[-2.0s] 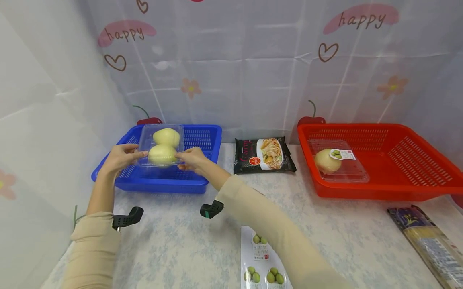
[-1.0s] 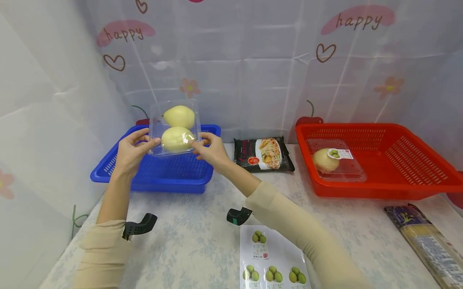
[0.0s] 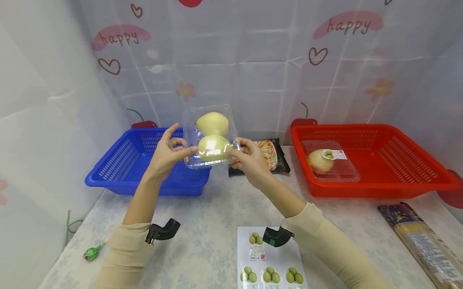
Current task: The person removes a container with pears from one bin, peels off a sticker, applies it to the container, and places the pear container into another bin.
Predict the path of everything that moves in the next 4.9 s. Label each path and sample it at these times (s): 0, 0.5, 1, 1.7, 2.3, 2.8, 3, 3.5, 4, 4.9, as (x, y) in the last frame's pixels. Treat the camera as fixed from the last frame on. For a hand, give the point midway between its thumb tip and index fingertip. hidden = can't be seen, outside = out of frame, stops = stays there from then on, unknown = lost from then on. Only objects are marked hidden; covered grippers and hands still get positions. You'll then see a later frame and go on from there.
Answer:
clear plastic container with two pears: (212, 136) (226, 147) (244, 158) (261, 179) (260, 188) stops
left hand: (189, 136) (201, 137) (219, 150) (239, 190) (238, 197) (238, 202) (236, 202) (238, 222) (242, 236) (245, 238)
right hand: (233, 145) (253, 153) (278, 155) (289, 159) (281, 170) (281, 172) (281, 173) (282, 189) (264, 228) (251, 241)

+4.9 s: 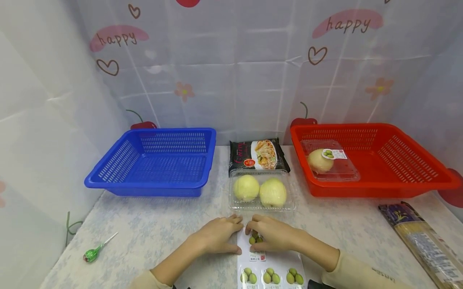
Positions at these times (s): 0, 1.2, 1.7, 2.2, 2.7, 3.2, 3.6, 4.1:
white pear label sticker: (257, 248) (257, 251) (259, 252) (266, 252) (279, 240) (273, 211) (271, 197) (267, 180)
left hand: (245, 238) (249, 241) (248, 241) (248, 241) (251, 240) (267, 201) (273, 193) (266, 173)
right hand: (251, 242) (263, 245) (270, 255) (280, 260) (289, 236) (281, 207) (276, 192) (273, 181)

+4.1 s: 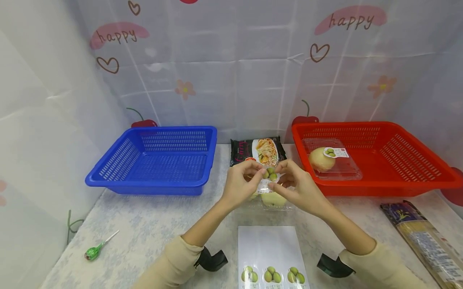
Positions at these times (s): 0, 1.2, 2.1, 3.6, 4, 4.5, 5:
white pear label sticker: (268, 179) (263, 178) (262, 178) (261, 182) stops
left hand: (267, 172) (261, 169) (259, 169) (258, 177) (259, 184) stops
right hand: (274, 180) (266, 183) (263, 186) (263, 194) (263, 193) (263, 188) (262, 186)

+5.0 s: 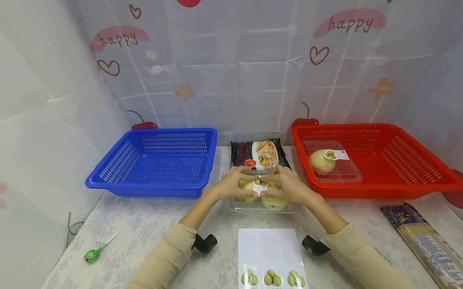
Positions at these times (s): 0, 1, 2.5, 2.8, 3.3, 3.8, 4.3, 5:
left hand: (260, 186) (260, 189) (250, 178) (251, 173) (249, 179) (249, 186) (246, 196) (248, 192)
right hand: (262, 188) (263, 189) (273, 206) (279, 203) (291, 196) (285, 195) (281, 199) (285, 193)

